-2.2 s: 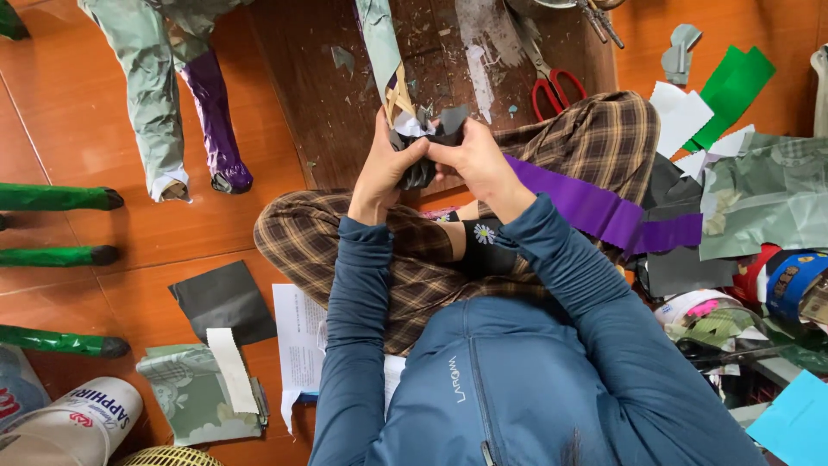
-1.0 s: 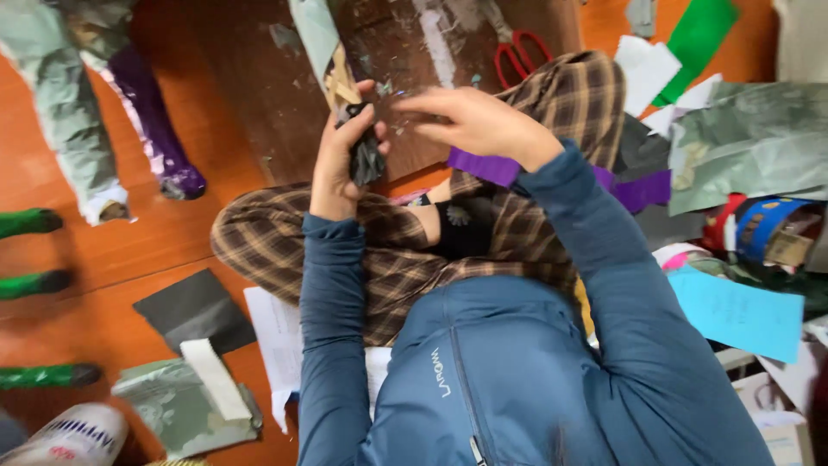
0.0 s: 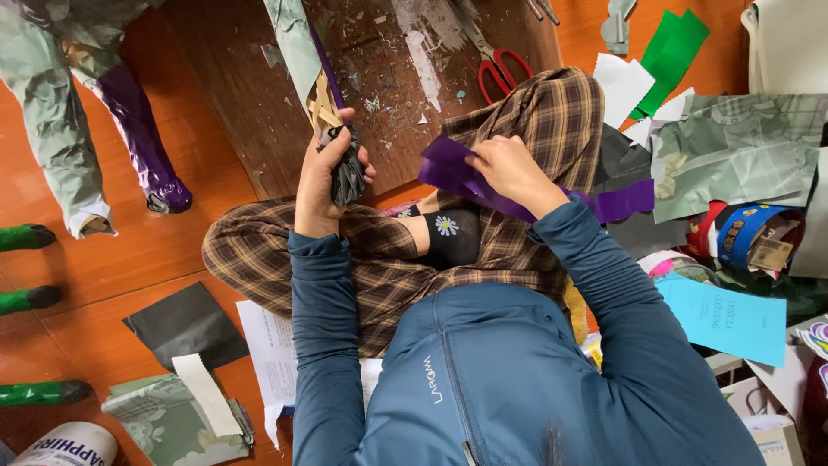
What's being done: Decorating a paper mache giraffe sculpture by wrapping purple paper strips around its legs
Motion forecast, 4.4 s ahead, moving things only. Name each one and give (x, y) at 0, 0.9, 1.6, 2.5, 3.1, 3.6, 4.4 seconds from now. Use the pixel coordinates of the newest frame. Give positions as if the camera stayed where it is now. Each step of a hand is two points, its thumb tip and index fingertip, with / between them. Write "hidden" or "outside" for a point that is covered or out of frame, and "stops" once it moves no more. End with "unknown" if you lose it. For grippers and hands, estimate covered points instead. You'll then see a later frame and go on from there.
paper mache giraffe sculpture: (294, 39) outside outside (319, 20) (319, 20) outside outside
black paper piece: (345, 171) (351, 165) (360, 168) (369, 174) (375, 178) hidden hidden
purple paper strip with white back: (466, 172) (584, 83) (474, 150) (429, 151) (471, 119) (481, 116) (496, 116)
left hand: (342, 129)/(346, 111) (348, 120)/(353, 104) (346, 99)/(354, 88) (326, 152)/(330, 156) (341, 150)/(341, 153) (388, 147)/(366, 128) (340, 116)/(369, 107)
right hand: (469, 160)/(483, 164) outside (364, 146)/(340, 132) (392, 196)/(392, 214) (388, 141)/(408, 167) (380, 137)/(398, 166) (358, 129)/(377, 78)

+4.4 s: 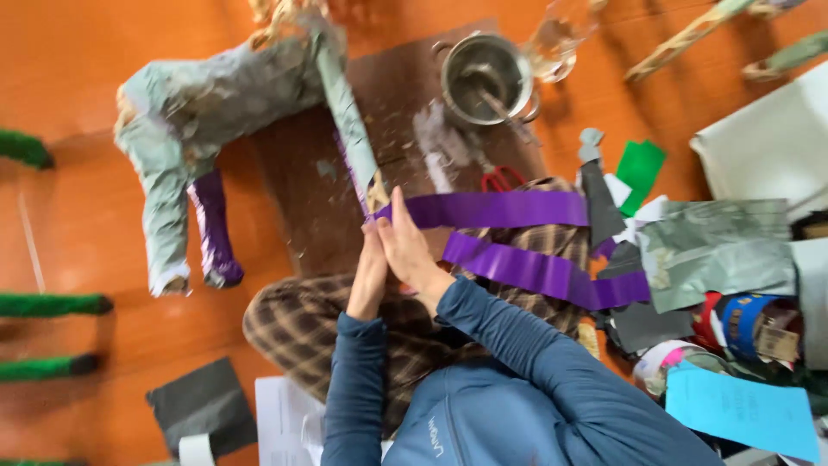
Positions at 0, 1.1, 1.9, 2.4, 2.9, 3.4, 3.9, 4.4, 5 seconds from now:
paper mache giraffe sculpture: (252, 93) (245, 99) (239, 108) (244, 110) (251, 111) (257, 132) (255, 136) (238, 144) (253, 138)
black paper piece: hidden (396, 265) (392, 270) (390, 272) (396, 270) (398, 271) (378, 285) (377, 281) (385, 290)
purple paper strip with white back: (485, 208) (322, 233) (382, 201) (430, 192) (411, 210) (379, 225) (357, 222) (382, 190) (389, 200)
left hand: (366, 209)/(386, 205) (304, 223)/(251, 222) (390, 224)/(366, 214) (395, 229)/(376, 225) (399, 235)/(371, 214) (381, 230)/(327, 214) (330, 176)/(283, 153) (368, 207)/(341, 195) (386, 220)/(350, 204)
right hand: (378, 221)/(395, 185) (359, 224)/(378, 193) (385, 211)/(401, 219) (504, 175)/(545, 142) (348, 217)/(357, 203) (372, 193)/(370, 213) (360, 252)/(377, 195) (383, 207)/(389, 217) (414, 205)/(405, 217)

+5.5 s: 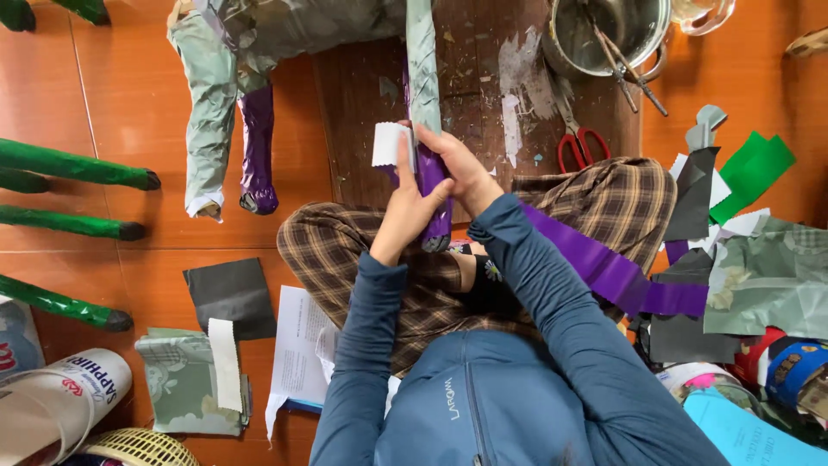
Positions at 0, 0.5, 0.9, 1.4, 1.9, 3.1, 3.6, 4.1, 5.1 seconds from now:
paper mache giraffe sculpture: (310, 23) (313, 56) (420, 150) (422, 80) (328, 36) (316, 21) (319, 13) (324, 17) (308, 21)
black paper piece: (436, 243) (429, 243) (423, 243) (433, 253) (431, 271) (439, 276) (442, 276) (443, 268) (448, 261)
purple paper strip with white back: (424, 168) (472, 108) (431, 131) (427, 146) (445, 116) (435, 172) (442, 182) (442, 176) (442, 169)
wooden glue stick: (630, 71) (630, 71) (630, 71) (630, 71) (630, 71) (630, 71) (618, 66) (458, 109) (623, 89)
left hand: (451, 176)/(398, 131) (469, 148)/(444, 74) (441, 142)/(407, 102) (450, 158)/(399, 106) (459, 119)/(433, 53) (416, 92)/(424, 113) (422, 95)/(420, 74) (398, 95)/(407, 69) (367, 98)/(419, 66)
right hand: (417, 124)/(413, 135) (439, 156)/(440, 166) (459, 135)/(453, 147) (420, 99)/(406, 106) (452, 125)/(445, 124) (443, 106)/(457, 70) (635, 118)/(626, 98) (513, 165)/(490, 139) (625, 117)/(635, 99)

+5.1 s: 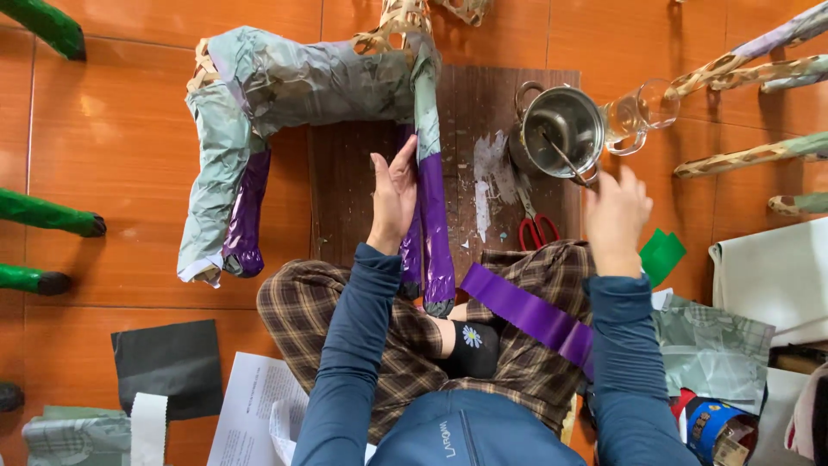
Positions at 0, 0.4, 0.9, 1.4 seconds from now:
paper mache giraffe sculpture: (323, 85) (327, 85) (319, 93) (371, 104)
purple paper strip with white back: (435, 223) (436, 231) (433, 258) (445, 231)
wooden glue stick: (573, 166) (589, 180) stops
left hand: (371, 155)/(417, 132) (377, 155)/(423, 132) (442, 166)/(453, 150) (195, 247)/(205, 238)
right hand: (584, 188)/(590, 174) (419, 158)/(433, 155) (431, 165)/(427, 151) (451, 309)/(456, 261)

